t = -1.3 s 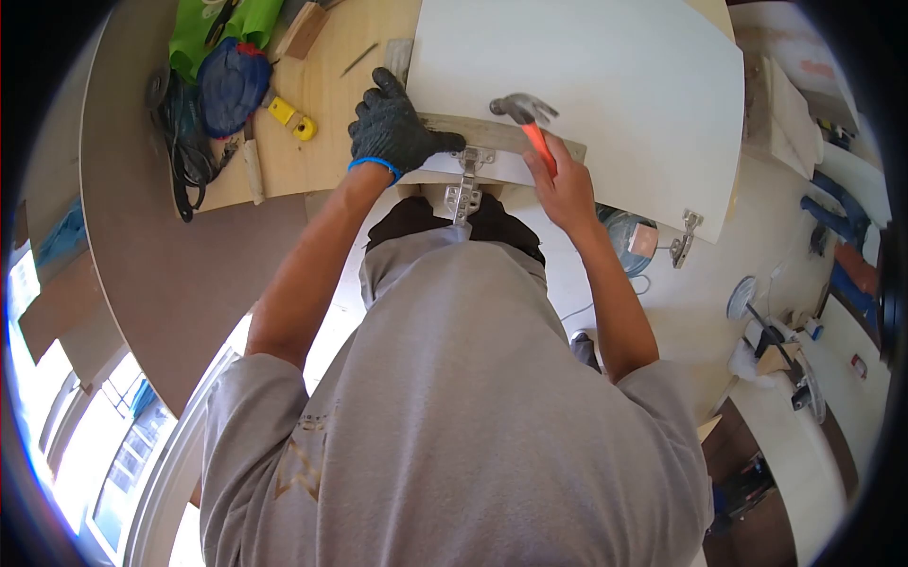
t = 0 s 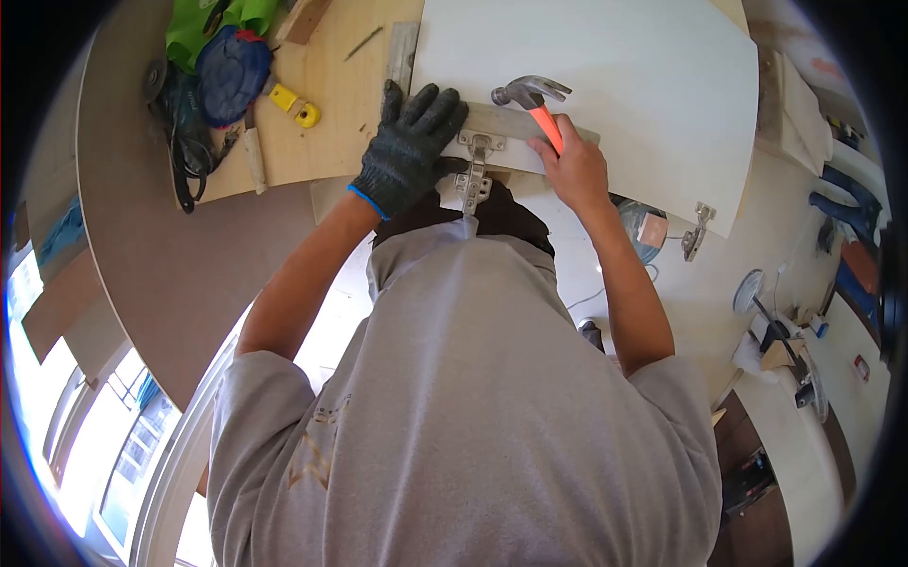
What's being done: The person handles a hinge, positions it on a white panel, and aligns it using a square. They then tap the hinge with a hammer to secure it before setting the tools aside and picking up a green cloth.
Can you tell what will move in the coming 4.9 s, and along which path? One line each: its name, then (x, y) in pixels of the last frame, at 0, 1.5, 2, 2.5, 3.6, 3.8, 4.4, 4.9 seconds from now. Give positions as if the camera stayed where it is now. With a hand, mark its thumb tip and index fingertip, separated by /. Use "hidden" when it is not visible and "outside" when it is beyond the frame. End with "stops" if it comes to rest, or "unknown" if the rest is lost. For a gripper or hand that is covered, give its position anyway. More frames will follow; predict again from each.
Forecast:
claw hammer with orange and black handle: (549, 129) (537, 124) (529, 114) stops
left hand: (455, 167)/(463, 106) (460, 165)/(475, 124) (460, 166)/(475, 122) (459, 158)/(467, 113) (486, 189)/(452, 195) (494, 187)/(459, 195) (497, 177)/(464, 193) (491, 174)/(459, 192)
right hand: (531, 141)/(550, 126) (516, 131)/(538, 109) (505, 133)/(532, 116) (500, 151)/(535, 121) stops

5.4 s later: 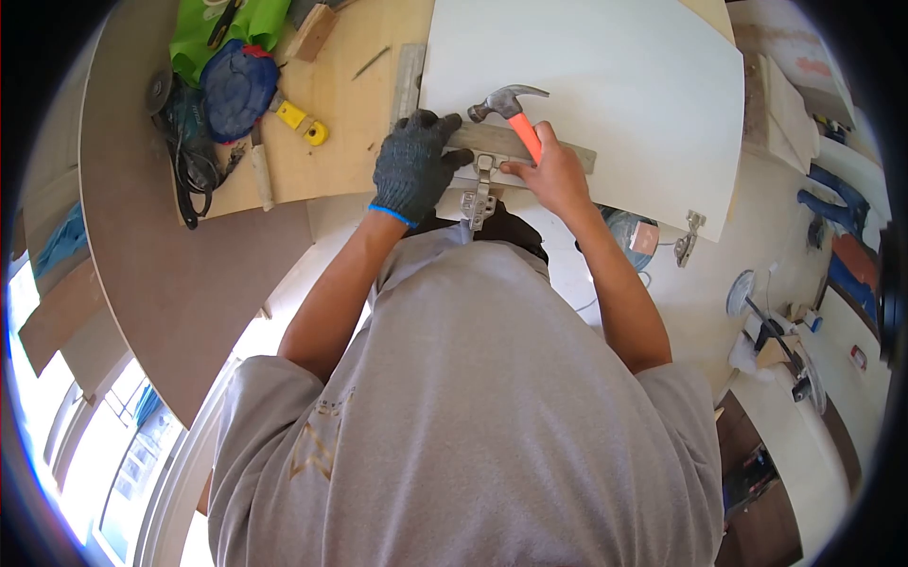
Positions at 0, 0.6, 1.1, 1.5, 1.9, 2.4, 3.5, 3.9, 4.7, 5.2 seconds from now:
claw hammer with orange and black handle: (528, 137) (528, 136) (536, 144) (527, 142) (528, 143) (531, 140) (532, 137) (530, 139) (528, 140) (541, 108)
metal try square: (474, 136) (479, 136) (482, 138) (481, 139) (461, 146) (460, 135) (466, 135) (465, 134) (465, 136) (452, 111)
left hand: (464, 153)/(453, 121) (470, 152)/(463, 119) (469, 149)/(461, 118) (460, 138)/(452, 109) (417, 109)/(385, 90) (423, 99)/(398, 83) (424, 131)/(395, 106) (435, 138)/(394, 99) (435, 137)/(391, 97) (404, 82)/(391, 82)
right hand: (501, 167)/(536, 140) (503, 169)/(534, 139) (507, 172)/(535, 129) (501, 168)/(527, 143) (505, 161)/(527, 135) (513, 154)/(532, 133) (517, 151)/(532, 130) (516, 152)/(534, 138) (500, 164)/(531, 138) (526, 115)/(540, 99)

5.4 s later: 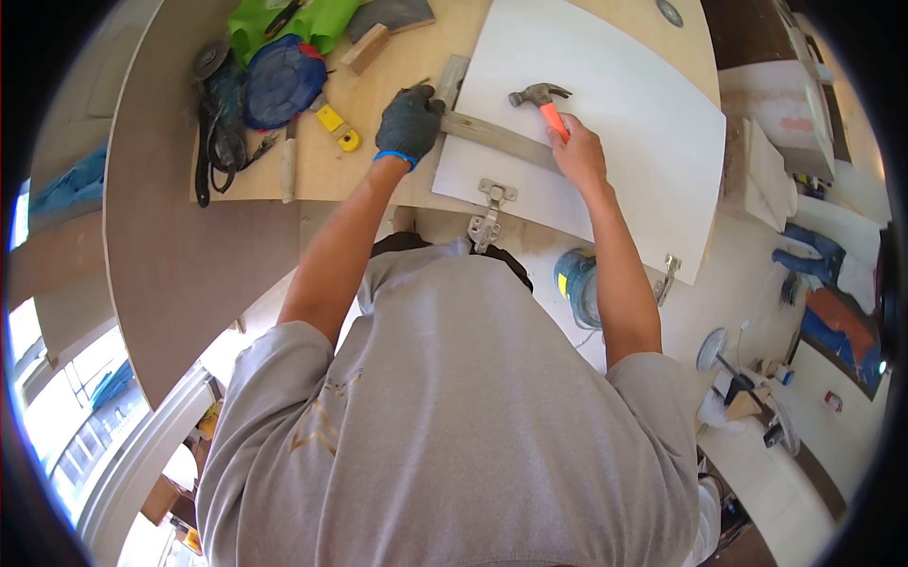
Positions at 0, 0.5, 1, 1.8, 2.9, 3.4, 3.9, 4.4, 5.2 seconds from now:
thin metal punch: (420, 82) (420, 82) (401, 87) (498, 189) (486, 189) (482, 197) (478, 206) (474, 215) (373, 218)
left hand: (440, 102)/(429, 92) (328, 151)/(320, 148) (441, 198)/(437, 184) (453, 210)/(466, 193) (450, 211)/(464, 192) (452, 212)/(463, 193) (454, 209)/(464, 194) (452, 229)/(453, 208) (346, 165)/(343, 159)
right hand: (551, 130)/(558, 118) (504, 129)/(500, 110) (407, 87)/(403, 83) (495, 190)/(501, 189) (493, 195)/(489, 188) (483, 197)/(484, 192) (484, 194)/(485, 188) (483, 214)/(478, 211) (383, 223)/(362, 208)

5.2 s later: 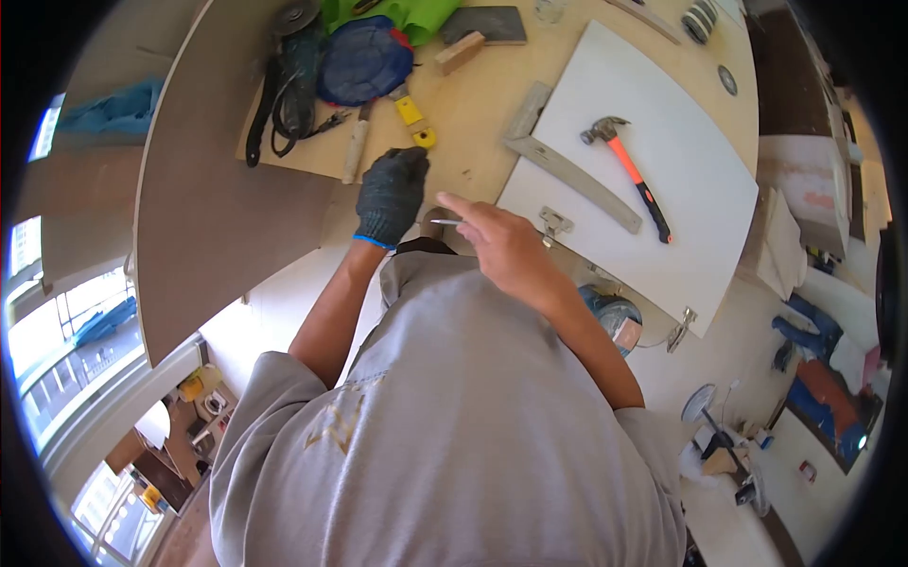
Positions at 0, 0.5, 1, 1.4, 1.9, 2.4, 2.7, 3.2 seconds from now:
thin metal punch: (451, 221) (490, 146) (444, 115) (452, 115) stops
left hand: (424, 162)/(421, 155) (459, 182)/(452, 183) (437, 175)/(437, 169) (344, 158)/(351, 151) (429, 142)/(435, 143) (397, 166)/(405, 166) (384, 162)/(392, 157) (331, 210)/(340, 205)
right hand: (465, 228)/(446, 209) (488, 150)/(489, 150) (450, 107)/(450, 98) (561, 115)/(563, 112) (629, 171)/(638, 161) (588, 114)/(593, 100) (383, 40)/(381, 36) (364, 7)/(358, 3)

